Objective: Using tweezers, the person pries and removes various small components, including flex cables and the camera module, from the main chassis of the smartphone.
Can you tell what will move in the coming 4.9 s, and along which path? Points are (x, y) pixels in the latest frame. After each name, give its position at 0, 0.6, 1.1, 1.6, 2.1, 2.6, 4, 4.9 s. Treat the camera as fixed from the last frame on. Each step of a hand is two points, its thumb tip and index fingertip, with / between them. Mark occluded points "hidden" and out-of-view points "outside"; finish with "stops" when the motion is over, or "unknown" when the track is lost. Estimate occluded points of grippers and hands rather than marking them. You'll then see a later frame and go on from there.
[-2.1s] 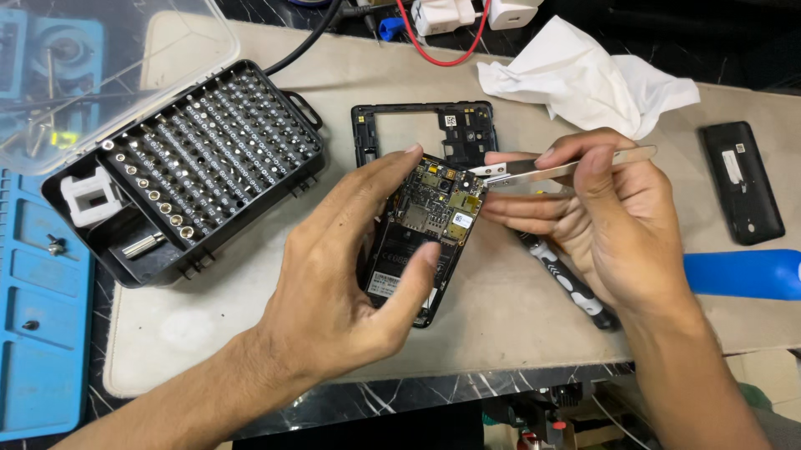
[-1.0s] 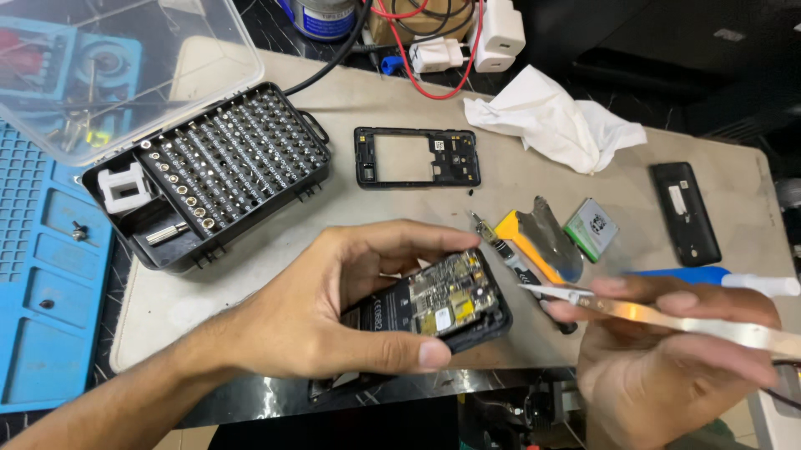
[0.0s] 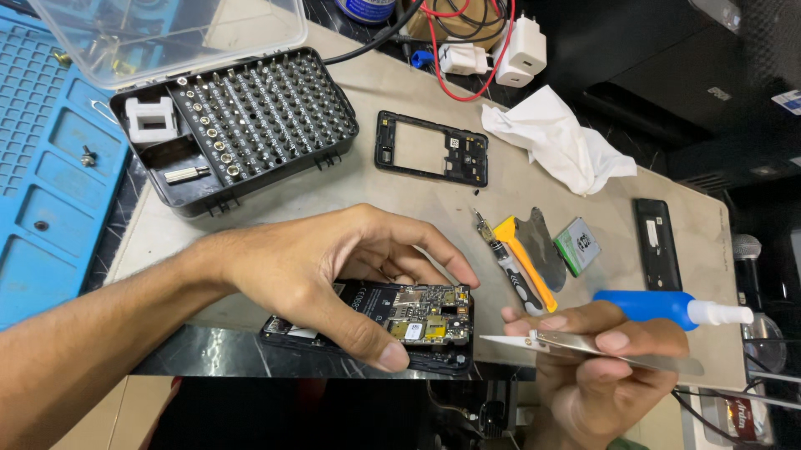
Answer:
black smartphone chassis: (369, 323) (372, 332) (369, 342) (367, 346) (368, 345) (368, 344) (415, 249) (468, 275)
phone circuit board: (429, 314) (430, 330) (421, 351) (420, 364) (421, 365) (419, 363) (452, 192) (475, 269)
white-tipped metal tweezers: (588, 350) (612, 364) (595, 363) (589, 359) (587, 366) (588, 361) (634, 240) (601, 238)
left hand: (397, 369)/(473, 293) (390, 380)/(476, 314) (369, 391)/(478, 331) (363, 398)/(479, 346) (365, 395)/(477, 345) (364, 391)/(476, 345) (443, 239)/(466, 154) (455, 321)/(497, 220)
right hand: (616, 367)/(608, 339) (604, 381)/(596, 351) (597, 397)/(589, 349) (598, 392)/(582, 343) (603, 399)/(602, 355) (593, 395)/(590, 340) (499, 300)/(604, 242) (486, 328)/(564, 241)

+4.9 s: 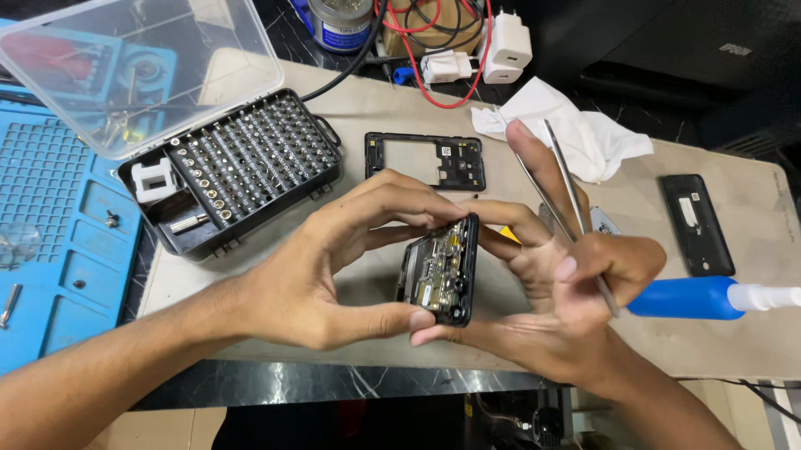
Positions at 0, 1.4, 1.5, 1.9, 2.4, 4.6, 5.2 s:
black smartphone chassis: (438, 273) (427, 303) (430, 305) (430, 304) (442, 287) (475, 323) (491, 344)
phone circuit board: (441, 266) (433, 303) (435, 304) (434, 299) (435, 269) (417, 244) (414, 264)
white-tipped metal tweezers: (569, 219) (562, 247) (565, 249) (570, 254) (569, 227) (587, 262) (601, 298)
left hand: (427, 319)/(456, 216) (422, 345)/(449, 252) (423, 346)/(448, 252) (417, 336)/(452, 253) (418, 296)/(459, 230) (391, 270)/(440, 187) (398, 289)/(444, 207)
right hand: (467, 324)/(533, 227) (497, 319)/(562, 304) (509, 301)/(544, 296) (545, 302)/(509, 278) (414, 328)/(562, 282) (580, 327)/(580, 219) (604, 355)/(593, 246)

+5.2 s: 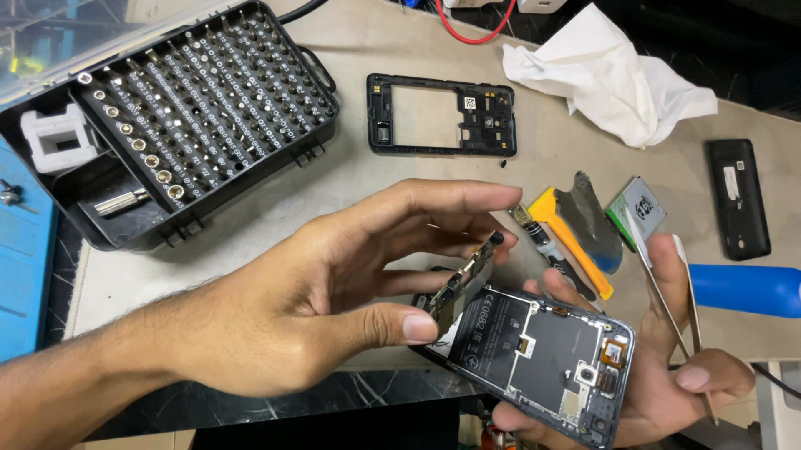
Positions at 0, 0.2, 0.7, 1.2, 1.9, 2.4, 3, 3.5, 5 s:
phone circuit board: (461, 284) (459, 284) (459, 276) (462, 281) (469, 283) (475, 292) (496, 333) (502, 357) (528, 369)
white-tipped metal tweezers: (676, 310) (674, 308) (682, 301) (687, 297) (683, 296) (680, 295) (676, 298) (677, 307) (680, 320)
left hand: (440, 324)/(504, 198) (438, 324)/(505, 204) (434, 297)/(501, 183) (434, 293)/(498, 180) (437, 287)/(498, 173) (443, 308)/(503, 191) (466, 366)/(538, 234) (474, 386)/(552, 273) (499, 411)/(559, 286)
right hand: (678, 382)/(667, 241) (677, 380)/(665, 239) (678, 373)/(672, 235) (681, 350)/(674, 234) (660, 354)/(672, 241) (672, 365)/(663, 232) (669, 363)/(660, 223) (676, 345)/(686, 369) (596, 382)/(667, 324)

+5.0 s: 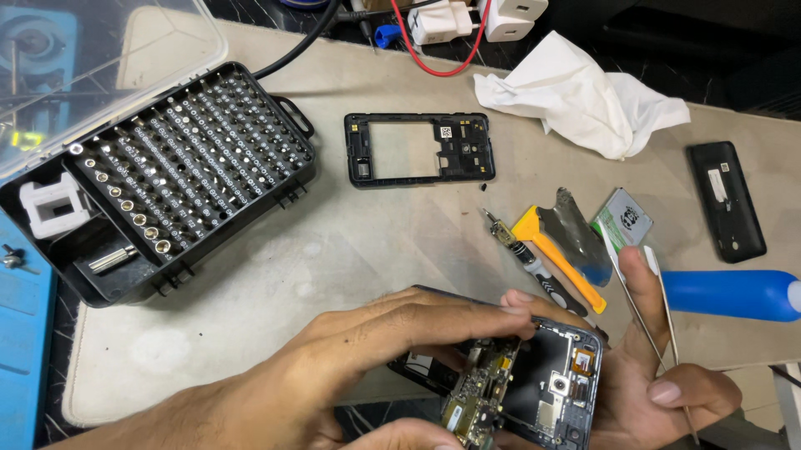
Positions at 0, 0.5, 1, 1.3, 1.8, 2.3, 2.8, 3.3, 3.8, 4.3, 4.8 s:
phone circuit board: (483, 391) (492, 400) (484, 355) (481, 343) (516, 411) (539, 416) (542, 414) (528, 362) (513, 342) (467, 320) (469, 326)
left hand: (451, 434)/(516, 307) (458, 442)/(523, 325) (453, 399)/(504, 281) (447, 383)/(492, 269) outside/(544, 348) (533, 449)/(577, 365) (538, 446)/(580, 366) (502, 399)/(544, 282) (482, 378)/(525, 264) (435, 338)/(478, 238) (437, 341)/(484, 240)
right hand: (579, 395)/(641, 333) (660, 385)/(628, 243) (645, 399)/(625, 254) (645, 394)/(625, 253) (648, 383)/(614, 249) (646, 382)/(617, 248) (647, 386)/(615, 249) (646, 397)/(617, 254) (641, 397)/(622, 260) (635, 389)/(622, 254) (633, 388)/(625, 251)

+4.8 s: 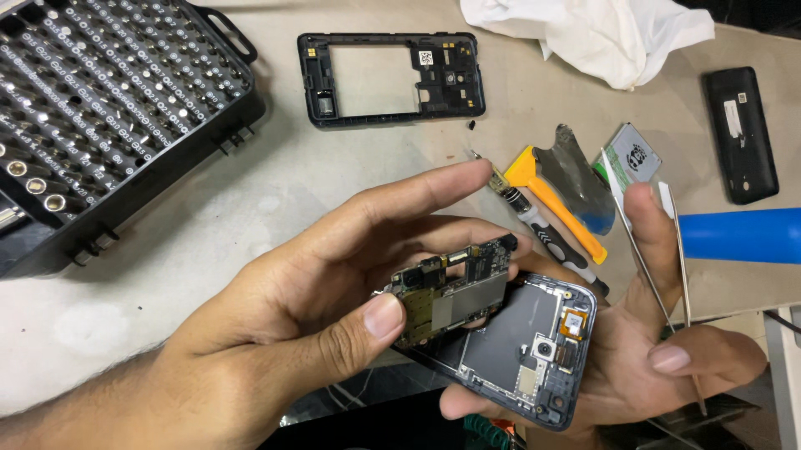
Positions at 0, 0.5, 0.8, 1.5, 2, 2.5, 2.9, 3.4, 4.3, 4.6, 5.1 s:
black smartphone chassis: (488, 340) (481, 337) (480, 338) (478, 338) (476, 338) (476, 333) (470, 327) (468, 321) (467, 328) (463, 323) (460, 314)
phone circuit board: (451, 290) (461, 300) (468, 309) (482, 337) (480, 346) (480, 358) (473, 375) (473, 374) (475, 333) (479, 335) (490, 377)
white-tipped metal tweezers: (661, 269) (657, 271) (660, 273) (656, 275) (658, 277) (655, 278) (643, 282) (638, 279) (641, 277) (640, 274) (631, 270)
left hand: (405, 312)/(471, 179) (411, 328)/(484, 190) (420, 344)/(495, 197) (439, 389)/(515, 216) (442, 404)/(517, 227) (441, 415)/(516, 237) (436, 432)/(520, 249) (437, 435)/(517, 265) (446, 396)/(491, 214) (453, 405)/(489, 204) (469, 449)/(510, 276)
right hand: (645, 350)/(641, 191) (646, 355)/(636, 191) (648, 359)/(646, 197) (654, 347)/(640, 198) (652, 357)/(634, 196) (653, 348)/(630, 203) (612, 350)/(665, 380) (653, 345)/(612, 191) (640, 358)/(620, 196) (634, 360)/(621, 197) (641, 344)/(610, 191)

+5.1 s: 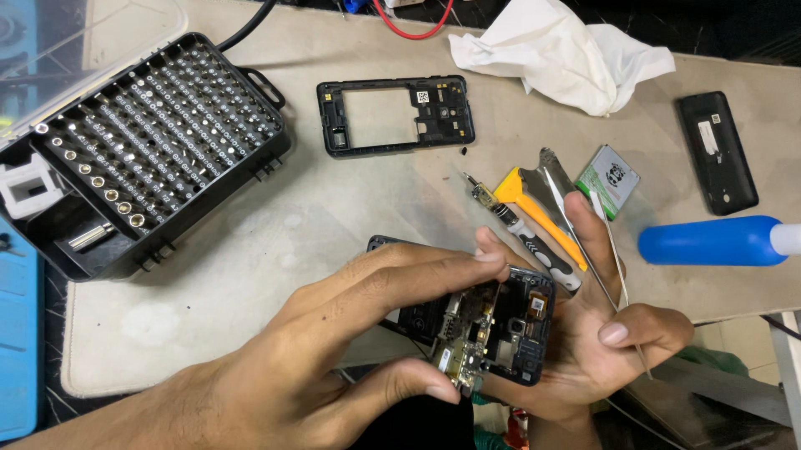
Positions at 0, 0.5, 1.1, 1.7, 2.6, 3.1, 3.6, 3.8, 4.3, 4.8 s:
black smartphone chassis: (457, 310) (461, 312) (458, 314) (451, 311) (451, 309) (446, 307) (439, 296) (441, 297) (442, 301) (449, 311)
phone circuit board: (466, 335) (476, 366) (494, 361) (495, 346) (499, 341) (494, 338) (486, 317) (487, 315) (493, 323) (500, 333)
white-tipped metal tweezers: (601, 267) (602, 270) (598, 272) (594, 270) (590, 270) (585, 270) (569, 252) (573, 250) (574, 261) (585, 270)
left hand: (450, 388)/(480, 261) (463, 399)/(499, 314) (496, 390)/(524, 315) (500, 384)/(527, 303) (501, 376)/(522, 304) (495, 385)/(514, 282) (494, 360)/(504, 259) (498, 356)/(507, 264) (497, 365)/(499, 270) (497, 380)/(501, 276)
right hand: (613, 332)/(580, 201) (611, 318)/(581, 204) (609, 333)/(574, 204) (609, 321)/(571, 204) (600, 314)/(567, 201) (603, 300)/(560, 205) (505, 335)/(552, 233) (465, 371)/(583, 312) (526, 363)/(544, 204) (480, 374)/(597, 347)

